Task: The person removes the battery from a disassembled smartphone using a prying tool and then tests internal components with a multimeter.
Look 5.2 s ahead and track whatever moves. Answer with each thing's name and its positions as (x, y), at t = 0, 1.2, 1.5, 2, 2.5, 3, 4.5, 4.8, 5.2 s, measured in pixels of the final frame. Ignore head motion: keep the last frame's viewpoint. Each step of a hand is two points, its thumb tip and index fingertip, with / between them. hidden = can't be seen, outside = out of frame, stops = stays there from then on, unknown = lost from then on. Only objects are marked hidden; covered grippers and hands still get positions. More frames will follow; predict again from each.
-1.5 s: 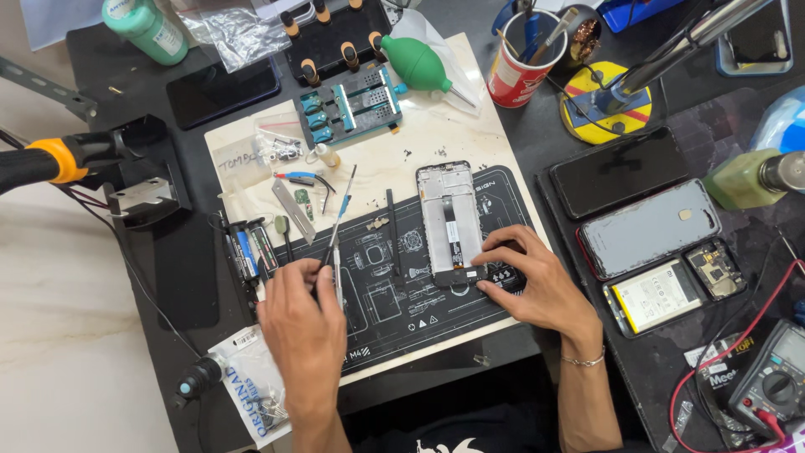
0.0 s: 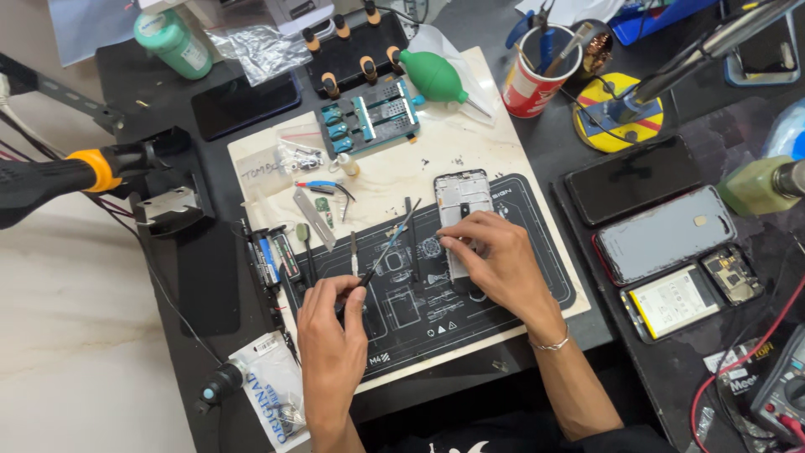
thin pry tool with blue blade: (385, 250) (378, 245) (398, 257) (442, 279) (451, 276) (421, 279) (277, 290) (295, 279) (354, 270)
left hand: (358, 289)/(354, 285) (345, 277)/(342, 272) (362, 272)/(359, 266) (412, 286)/(416, 277) (403, 290)/(423, 275) (383, 289)/(402, 275) (245, 301)/(241, 298) (265, 296)/(254, 294) (322, 282)/(311, 275)
right hand: (445, 243)/(441, 233) (470, 248)/(465, 219) (488, 290)/(486, 257) (490, 293)/(490, 268) (492, 292)/(488, 265) (492, 290)/(491, 262) (379, 266)/(365, 248) (411, 270)/(405, 242) (465, 288)/(469, 256)

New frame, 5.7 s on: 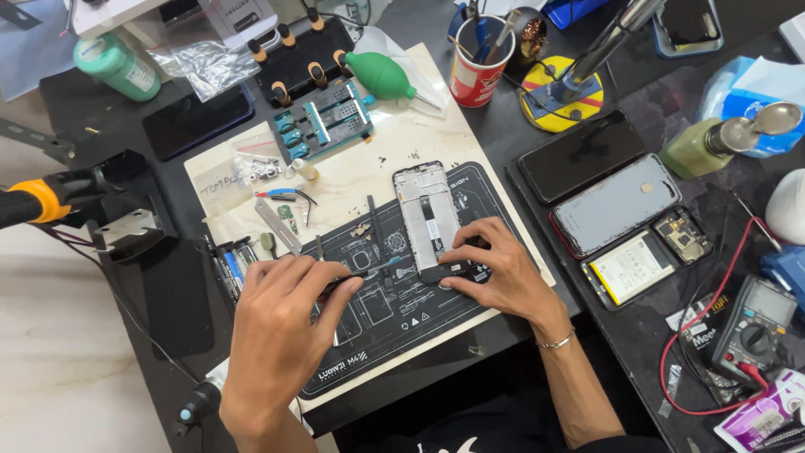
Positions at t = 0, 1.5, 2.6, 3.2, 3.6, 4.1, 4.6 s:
thin pry tool with blue blade: (366, 272) hidden hidden hidden hidden (390, 266) (492, 263)
phone screen frame with silver backing: (430, 220) (432, 219) (433, 217) (432, 212) (433, 219) (439, 219) (447, 207)
left hand: (354, 282)/(341, 279) (384, 287)/(373, 287) (434, 292)/(441, 274) (446, 285)/(453, 269) (416, 290)/(429, 263) (376, 275)/(355, 285) (409, 261)/(408, 257)
right hand: (446, 287)/(444, 261) (446, 284)/(446, 257) (462, 279)/(461, 252) (464, 278)/(462, 246) (453, 286)/(456, 259) (456, 283)/(457, 254) (537, 258)/(535, 241)

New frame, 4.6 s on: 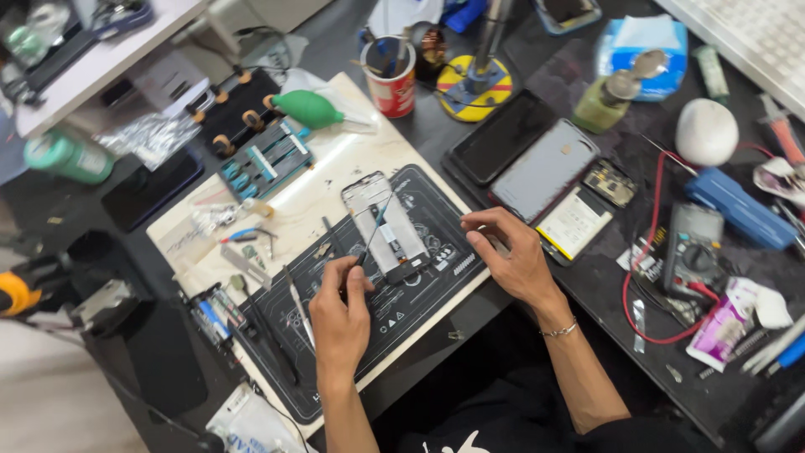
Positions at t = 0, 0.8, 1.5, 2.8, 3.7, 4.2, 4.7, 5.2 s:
thin pry tool with blue blade: (429, 248) (556, 215) (610, 206) (640, 215) (646, 216) stops
purple and white glue tube: (722, 325) (722, 325) (722, 325) (722, 325) (781, 302) outside stops
left hand: (356, 266)/(357, 264) (532, 239)/(531, 235) (593, 223)/(594, 217) (620, 235)/(617, 229) (636, 231)/(625, 226) (633, 194)/(627, 193) (628, 196)/(625, 195) (686, 187)/(692, 176)
right hand: (472, 235)/(467, 220) (628, 264)/(623, 264) (709, 289)/(734, 282) (707, 286)/(755, 264) (770, 280)/outside (803, 265)/outside outside outside

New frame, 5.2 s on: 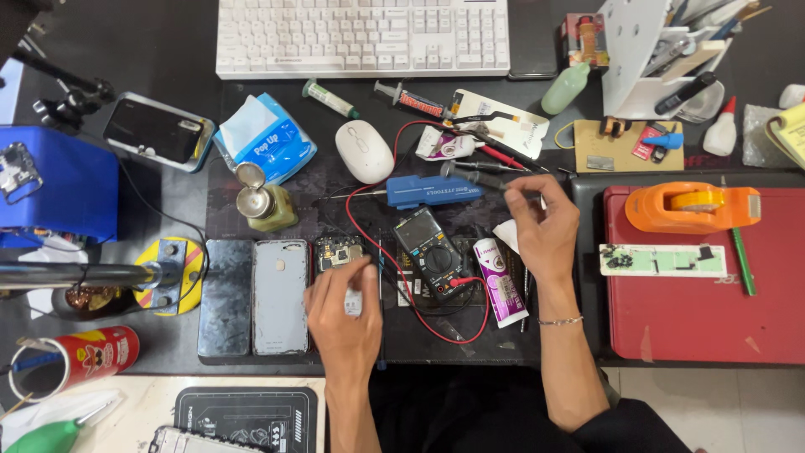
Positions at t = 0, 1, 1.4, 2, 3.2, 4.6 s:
black precision screwdriver: (478, 179) (429, 275) (427, 278) (429, 246) (466, 207) (477, 206)
left hand: (371, 268)/(365, 257) (407, 285)/(403, 268) (407, 284)/(404, 266) (401, 261)/(394, 243) (446, 219)/(439, 203) (447, 217)/(443, 211)
right hand: (508, 192)/(511, 190) (452, 284)/(457, 266) (449, 290)/(454, 271) (470, 241)/(473, 231) (509, 206)/(508, 196) (505, 215)/(517, 188)

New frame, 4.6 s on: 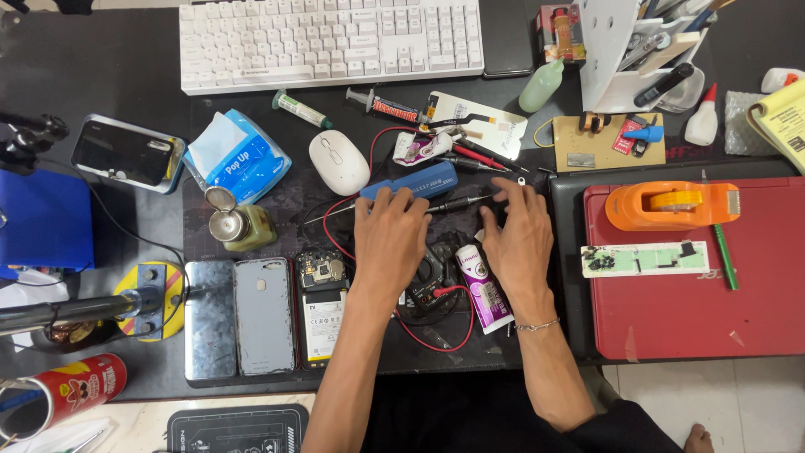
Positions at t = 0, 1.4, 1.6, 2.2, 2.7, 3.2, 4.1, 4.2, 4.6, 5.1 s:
black precision screwdriver: (457, 204) (448, 219) (447, 228) (445, 234) (394, 250) (446, 213) (440, 204) stops
black precision screwdriver: (467, 164) (467, 164) (467, 164) (467, 164) (467, 164) (467, 164) (458, 165) (457, 163) (455, 165) (429, 199)
blue rectangular tool with metal tip: (410, 185) (393, 185) stops
left hand: (427, 217)/(423, 210) (455, 235)/(442, 209) (460, 241)/(450, 212) (455, 244)/(446, 215) (394, 254)/(383, 232) (426, 221)/(424, 211) (425, 216)/(420, 207) (423, 209)/(417, 204) (416, 190)/(400, 154) (434, 210)/(425, 185)
right hand: (486, 211)/(495, 183) (479, 201)/(476, 193) (466, 209)/(460, 200) (460, 213)/(454, 205) (449, 227)/(446, 220) (487, 205)/(488, 203) (483, 179)/(486, 174) (485, 178)/(487, 175) (485, 175)/(477, 180) (445, 193)/(434, 200)

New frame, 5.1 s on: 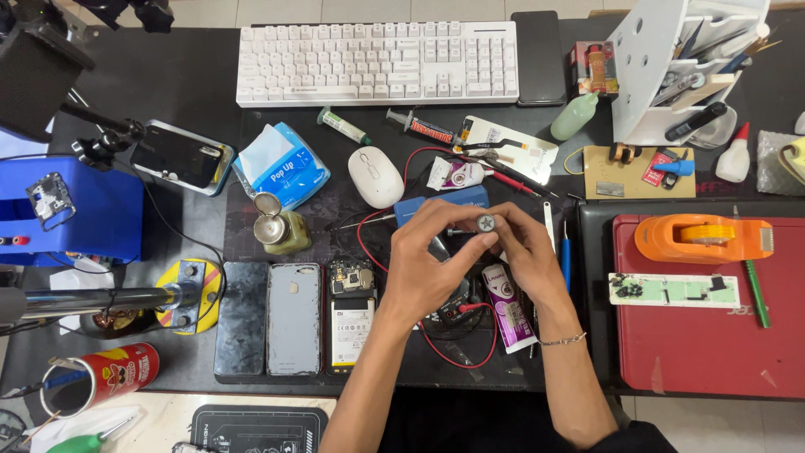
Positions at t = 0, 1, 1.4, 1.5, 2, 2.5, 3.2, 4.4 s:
black precision screwdriver: (484, 224) (463, 216) (483, 218) (484, 216) (483, 215) (482, 217) (475, 214) (475, 214)
blue rectangular tool with metal tip: (441, 204) (441, 204) (441, 204) (441, 204) (459, 198) (450, 192) (439, 187) (439, 187)
left hand: (490, 235)/(483, 210) (465, 227)/(458, 208) (463, 231)/(456, 218) (463, 230)/(457, 217) (460, 228)/(456, 213) (462, 222)/(455, 221) (428, 228)/(444, 211) (439, 298)/(427, 270)
right hand: (493, 218)/(481, 224) (488, 223)/(484, 218) (518, 214)/(518, 203) (520, 215)/(520, 205) (519, 215)/(518, 208) (518, 215)/(517, 209) (522, 218)/(517, 202) (560, 313)/(573, 281)

